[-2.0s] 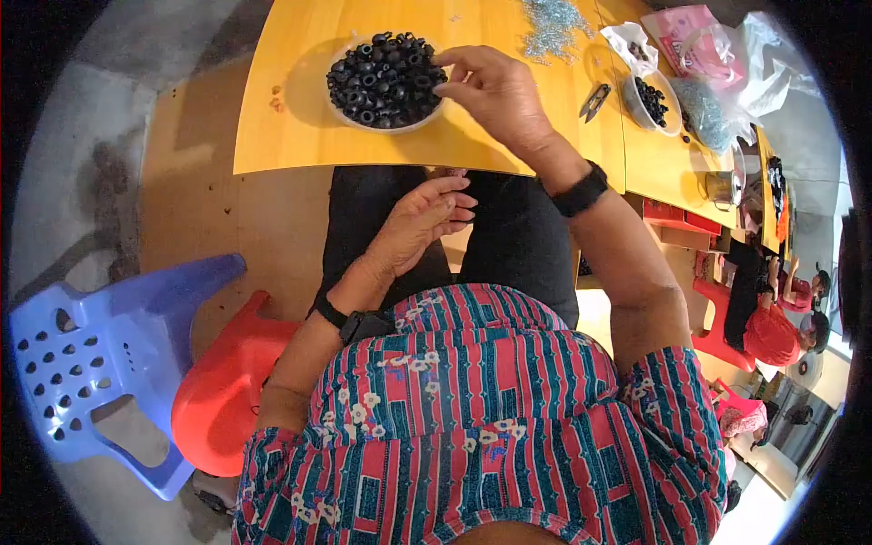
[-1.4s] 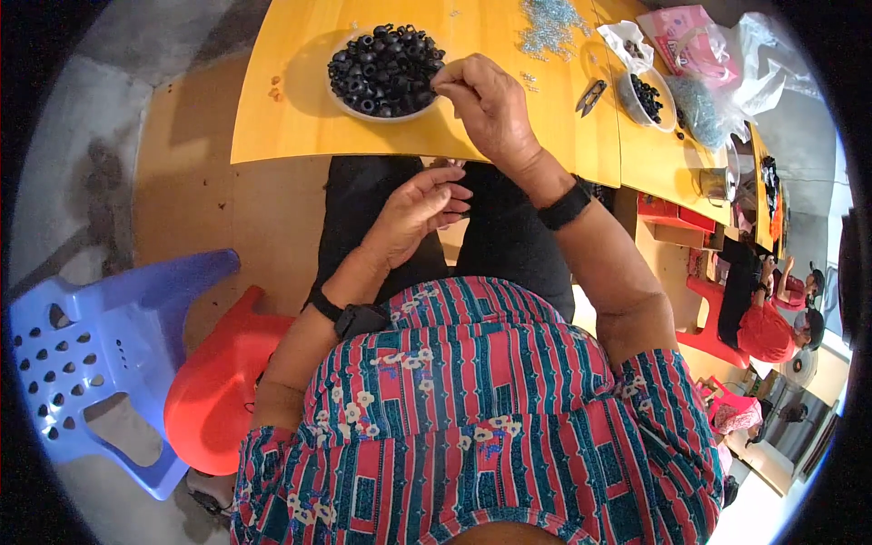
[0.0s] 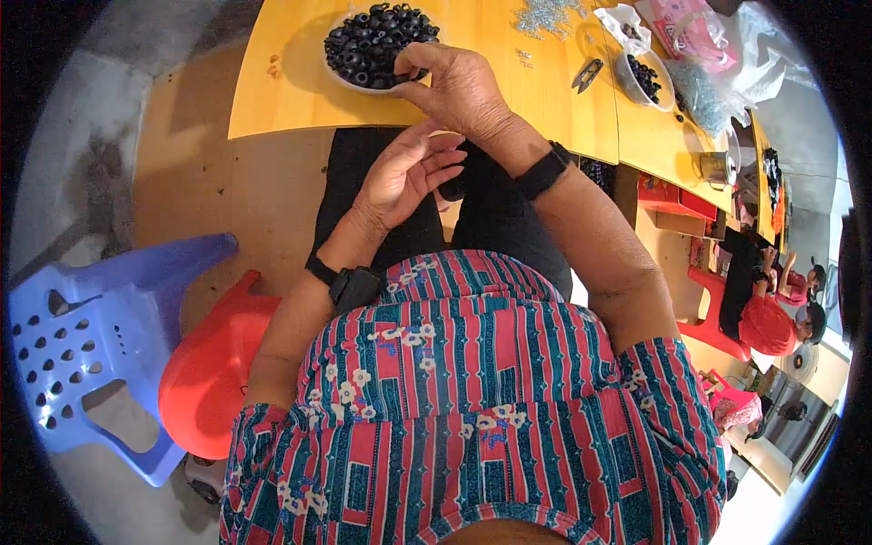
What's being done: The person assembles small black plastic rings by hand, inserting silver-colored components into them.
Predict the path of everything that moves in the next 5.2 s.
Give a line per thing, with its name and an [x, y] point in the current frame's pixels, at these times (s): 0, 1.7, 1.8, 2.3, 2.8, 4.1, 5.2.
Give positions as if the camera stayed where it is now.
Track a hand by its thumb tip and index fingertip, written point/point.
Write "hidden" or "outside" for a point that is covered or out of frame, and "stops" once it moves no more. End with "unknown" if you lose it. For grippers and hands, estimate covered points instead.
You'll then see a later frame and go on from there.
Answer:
black plastic ring: [413, 75] [430, 154] [430, 154] [440, 145] [449, 155] [446, 155] [458, 158]
small silver component: hidden [516, 72] [516, 72] [514, 93] [455, 146] hidden hidden
right hand: [404, 91]/[408, 71] [519, 73]/[527, 68] [518, 75]/[525, 72] [513, 90]/[519, 87] [464, 144]/[458, 142] [455, 149]/[451, 148] [413, 69]/[425, 55]

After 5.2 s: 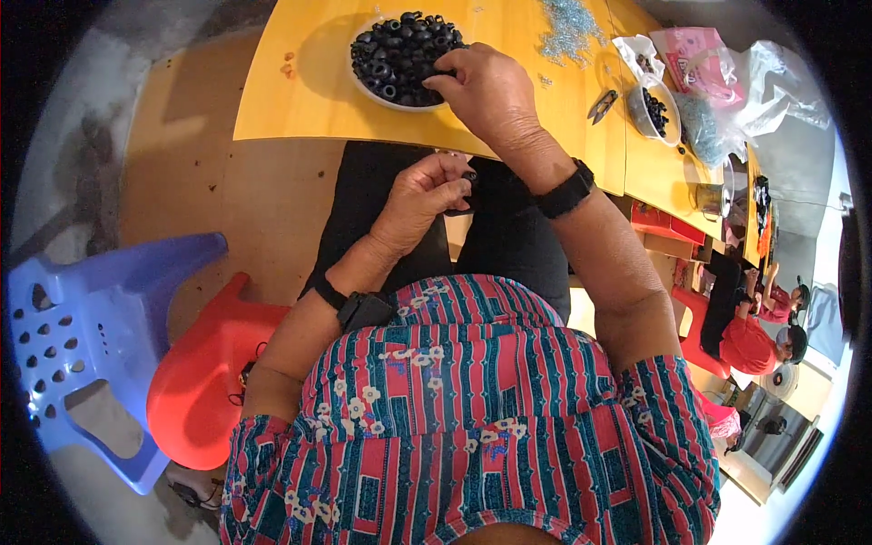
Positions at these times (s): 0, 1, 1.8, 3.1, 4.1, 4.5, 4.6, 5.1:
black plastic ring: [470, 177] [452, 161] [464, 170] [454, 159] [463, 169] stops
small black plastic insert: hidden [476, 109] [470, 175] hidden [478, 161] stops
left hand: [464, 186]/[470, 175] [449, 165]/[453, 158] [454, 174]/[461, 162] [446, 164]/[453, 156] [458, 172]/[459, 165] stops
right hand: [434, 83]/[446, 69] [484, 115]/[484, 110] [477, 181]/[474, 191] [480, 162]/[472, 161] [489, 162]/[476, 158] stops

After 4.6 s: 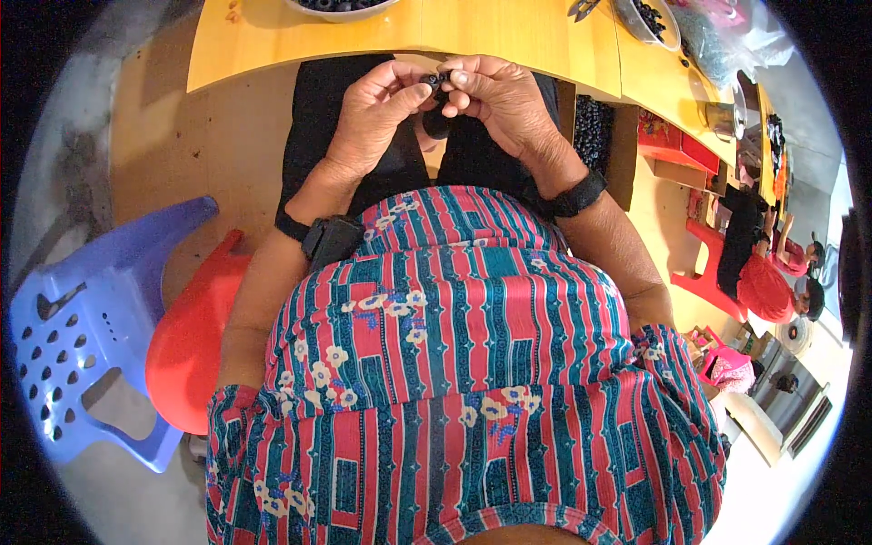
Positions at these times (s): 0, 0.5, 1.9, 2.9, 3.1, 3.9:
right hand: [456, 71]/[441, 70] [454, 74]/[444, 73] [446, 81]/[440, 78] [441, 85]/[441, 85] [443, 90]/[444, 84] [437, 84]/[439, 79]

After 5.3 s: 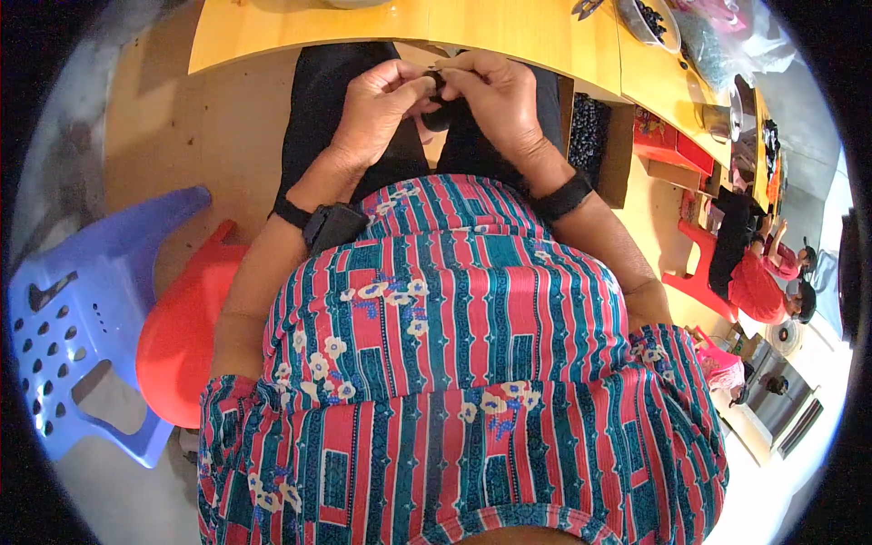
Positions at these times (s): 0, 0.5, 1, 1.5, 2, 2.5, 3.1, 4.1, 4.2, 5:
left hand: [425, 83]/[429, 81] [428, 85]/[431, 82] [421, 82]/[428, 80] [431, 85]/[436, 81] [437, 92]/[438, 81] [430, 82]/[439, 75] [436, 88]/[440, 80] [432, 82]/[443, 77] [430, 81]/[441, 77] [435, 85]/[439, 58]
right hand: [449, 72]/[443, 72] [449, 71]/[441, 71] [445, 73]/[442, 75] [452, 72]/[438, 85] [458, 72]/[439, 96] [471, 66]/[442, 85] [463, 72]/[441, 90] [428, 90]/[419, 85] [427, 90]/[418, 86] [468, 62]/[443, 77]

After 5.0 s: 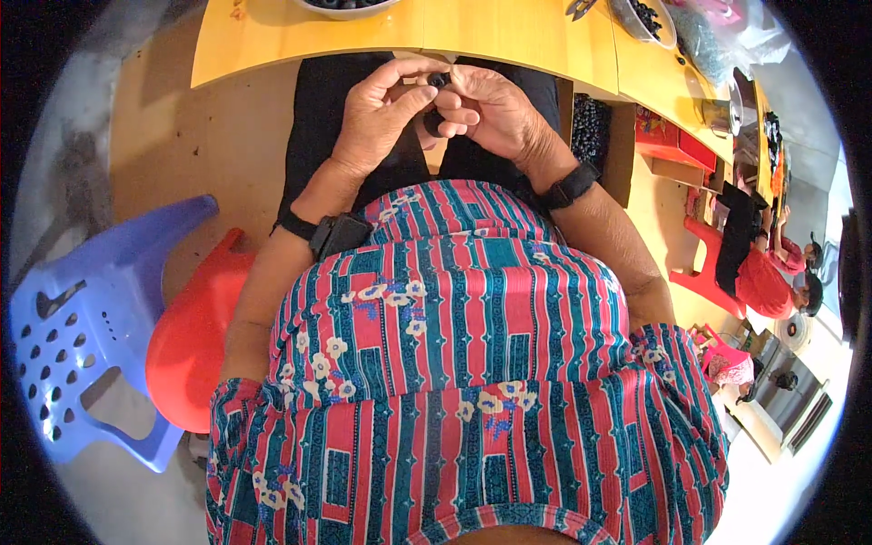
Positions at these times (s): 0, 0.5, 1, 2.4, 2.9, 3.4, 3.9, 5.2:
left hand: [431, 92]/[434, 65] [426, 93]/[427, 78] [424, 91]/[426, 85] [425, 95]/[427, 81] [436, 97]/[444, 76] [429, 90]/[438, 78] [431, 97]/[431, 78] [421, 94]/[422, 87]
right hand: [461, 69]/[438, 85] [451, 73]/[438, 101] [443, 82]/[436, 79] [447, 75]/[433, 104] [429, 100]/[418, 96] [426, 93]/[411, 95] [458, 69]/[449, 102] [443, 81]/[437, 81]

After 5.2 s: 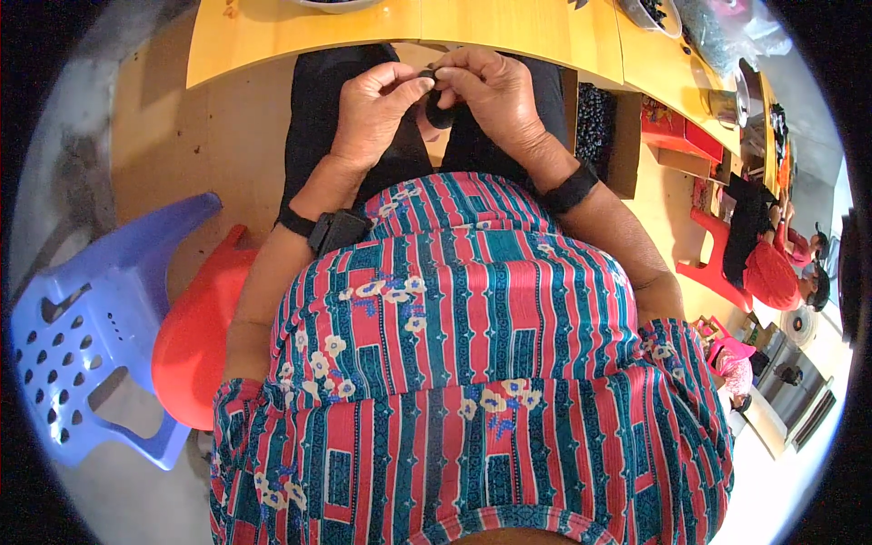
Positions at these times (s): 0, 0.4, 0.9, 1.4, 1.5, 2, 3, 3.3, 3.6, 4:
left hand: [423, 86]/[424, 79] [425, 86]/[426, 79] [427, 87]/[426, 76] [430, 80]/[437, 68] [436, 83]/[446, 72] [426, 80]/[440, 71] [431, 84]/[434, 70] [427, 82]/[431, 71] [423, 77]/[428, 71] [429, 82]/[427, 79]
right hand: [444, 72]/[439, 72] [447, 70]/[441, 73] [448, 68]/[433, 97] [441, 75]/[426, 93] [435, 83]/[421, 88] [429, 88]/[418, 86] [456, 58]/[452, 88] [453, 60]/[443, 92] [449, 65]/[434, 93] [439, 73]/[435, 85]

